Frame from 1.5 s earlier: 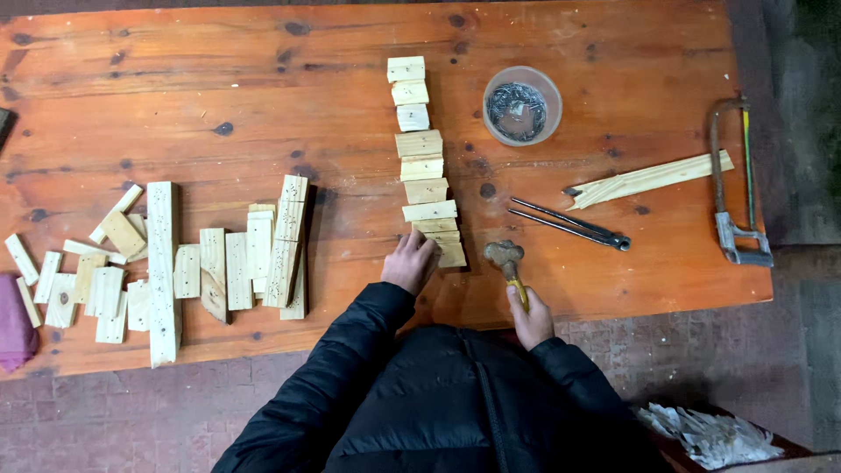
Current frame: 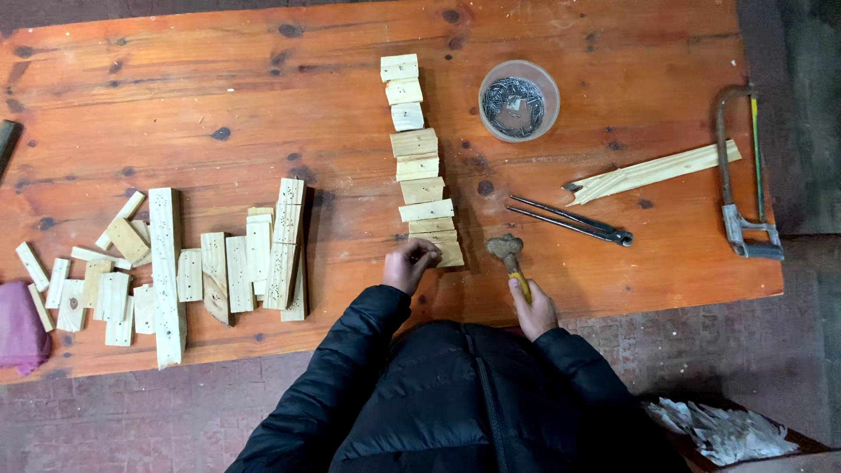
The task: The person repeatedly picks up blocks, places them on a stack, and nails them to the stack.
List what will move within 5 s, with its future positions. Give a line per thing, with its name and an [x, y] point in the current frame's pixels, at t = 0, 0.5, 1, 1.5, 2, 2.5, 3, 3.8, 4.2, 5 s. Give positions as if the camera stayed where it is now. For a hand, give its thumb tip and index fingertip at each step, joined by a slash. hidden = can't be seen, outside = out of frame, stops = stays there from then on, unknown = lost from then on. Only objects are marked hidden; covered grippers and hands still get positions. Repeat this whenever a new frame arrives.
hammer with yellow handle: [513, 265] [513, 266] [510, 266] [479, 272] [464, 275] [466, 276] [467, 274] [481, 268] [476, 271] [457, 277]
left hand: [438, 253]/[437, 249] [438, 257]/[432, 259] [439, 256]/[432, 260] [437, 260]/[430, 263] [434, 261]/[429, 263] [434, 261]/[427, 263] [435, 260]/[427, 263] [423, 249]/[418, 254] [428, 257]/[425, 261] [423, 255]/[426, 260]
right hand: [514, 280]/[515, 299] [513, 279]/[517, 299] [512, 280]/[517, 300] [484, 286]/[495, 300] [469, 290]/[485, 298] [467, 292]/[483, 300] [468, 292]/[482, 298] [484, 280]/[491, 294] [480, 285]/[491, 302] [463, 291]/[478, 303]

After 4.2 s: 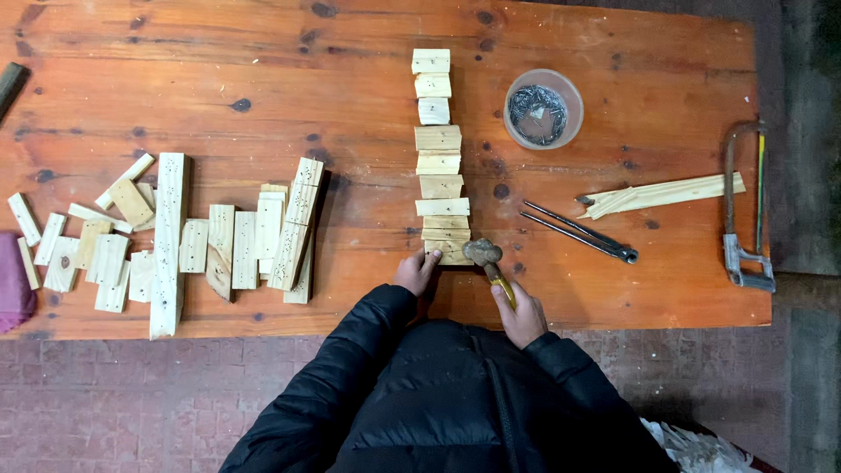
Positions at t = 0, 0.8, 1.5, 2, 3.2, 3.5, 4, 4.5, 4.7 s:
hammer with yellow handle: [493, 271] [469, 275] [488, 268] [470, 275] [558, 267] stops
left hand: [440, 253]/[434, 257] [435, 251]/[436, 257] [437, 251]/[437, 264] [437, 253]/[435, 269] [396, 258]/[407, 265] [411, 265]/[427, 264] [394, 263]/[409, 263] [395, 260]/[406, 271] [401, 260]/[411, 269]
right hand: [495, 285]/[503, 303] [477, 290]/[489, 303] [494, 285]/[501, 297] [487, 291]/[499, 291] [553, 281]/[571, 276] [535, 276]/[547, 273] [456, 268]/[453, 269] [472, 266]/[473, 266] [489, 259]/[487, 256]

